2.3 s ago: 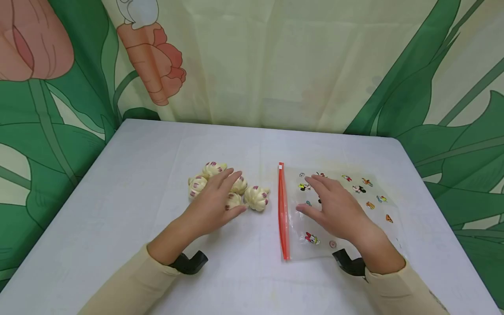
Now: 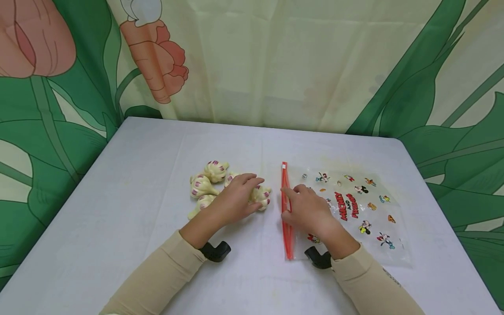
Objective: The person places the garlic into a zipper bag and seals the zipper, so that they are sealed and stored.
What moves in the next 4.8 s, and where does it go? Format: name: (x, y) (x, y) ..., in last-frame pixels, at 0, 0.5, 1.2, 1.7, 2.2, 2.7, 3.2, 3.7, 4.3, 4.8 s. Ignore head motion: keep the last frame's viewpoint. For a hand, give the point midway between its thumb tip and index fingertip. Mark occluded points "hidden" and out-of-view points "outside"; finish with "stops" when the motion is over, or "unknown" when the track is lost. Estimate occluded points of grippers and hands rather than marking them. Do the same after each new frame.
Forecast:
clear cartoon-printed bag with red zipper: (343, 213) (343, 211) (345, 210) (345, 209) (344, 207) (343, 207) (342, 207) (339, 207) (330, 205) (327, 203)
purple-streaked garlic bulb: (259, 197) (259, 197) (259, 197) (259, 197) (259, 196) (260, 196) (264, 192) (278, 197) (281, 199) (273, 204)
right hand: (286, 202) (293, 200) (300, 197) (302, 195) (303, 194) (304, 195) (303, 194) (300, 195) (296, 195) (304, 191)

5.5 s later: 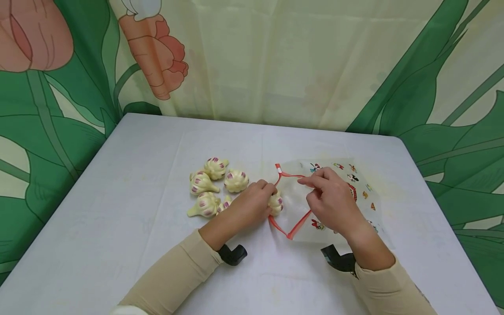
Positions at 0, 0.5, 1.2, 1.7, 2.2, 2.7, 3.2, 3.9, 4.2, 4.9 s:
purple-streaked garlic bulb: (273, 203) (278, 201) (292, 204) (294, 205) hidden hidden hidden hidden hidden hidden
left hand: (276, 202) (279, 199) (288, 194) (293, 200) (304, 201) (300, 200) (286, 199) (257, 199) (245, 201) (239, 205)
right hand: (310, 187) (302, 188) stops

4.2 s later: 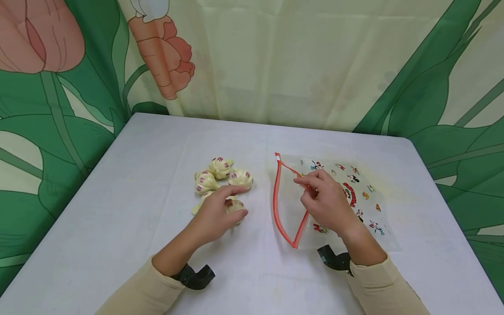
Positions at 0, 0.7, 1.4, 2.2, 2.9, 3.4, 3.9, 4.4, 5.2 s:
purple-streaked garlic bulb: (232, 209) (232, 210) (234, 211) (243, 217) (246, 216) (251, 216) (259, 209) (274, 201) (285, 191)
left hand: (249, 201) (243, 204) (238, 213) (246, 216) (248, 213) (253, 214) (261, 208) (275, 198) (285, 190)

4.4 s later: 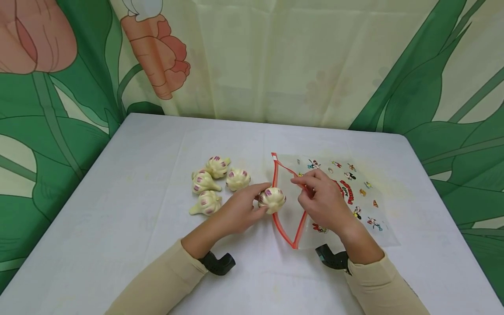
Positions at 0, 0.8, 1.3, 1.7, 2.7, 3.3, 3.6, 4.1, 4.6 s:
purple-streaked garlic bulb: (272, 199) (282, 189) (297, 196) stops
left hand: (273, 197) (283, 188) (283, 190) (281, 191) (278, 191) (273, 195) (254, 196) (228, 195) (208, 199)

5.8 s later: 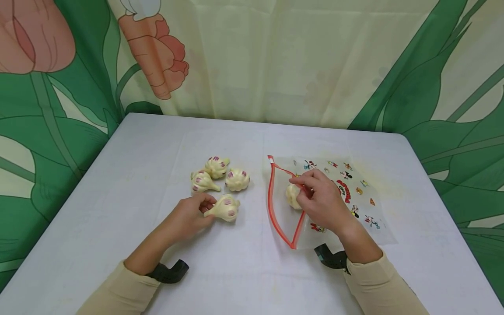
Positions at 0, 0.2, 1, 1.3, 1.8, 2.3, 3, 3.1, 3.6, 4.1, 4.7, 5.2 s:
purple-streaked garlic bulb: (226, 208) (236, 203) (263, 202) (278, 201) (291, 201) (292, 201) (296, 200) (297, 201) hidden hidden hidden hidden
left hand: (216, 212) (225, 209) (252, 204) (267, 204) (283, 206) (283, 205) (289, 203) (292, 204) (299, 205) (303, 207) (284, 200) (250, 186)

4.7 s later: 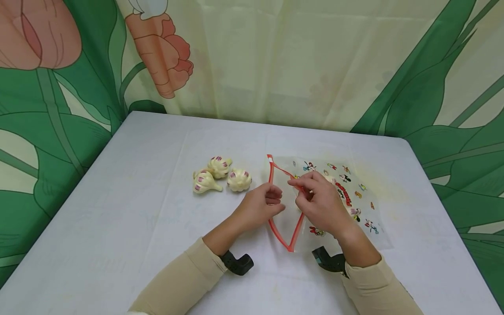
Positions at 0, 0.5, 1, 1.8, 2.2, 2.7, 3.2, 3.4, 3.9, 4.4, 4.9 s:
purple-streaked garlic bulb: (239, 179) (239, 179) (241, 180) (244, 186) (244, 186) (245, 185) (250, 185) stops
left hand: (286, 201) (252, 186) (245, 179) (247, 183) (250, 185) (250, 185) (251, 186) (252, 184) (253, 185) (251, 185) (249, 184)

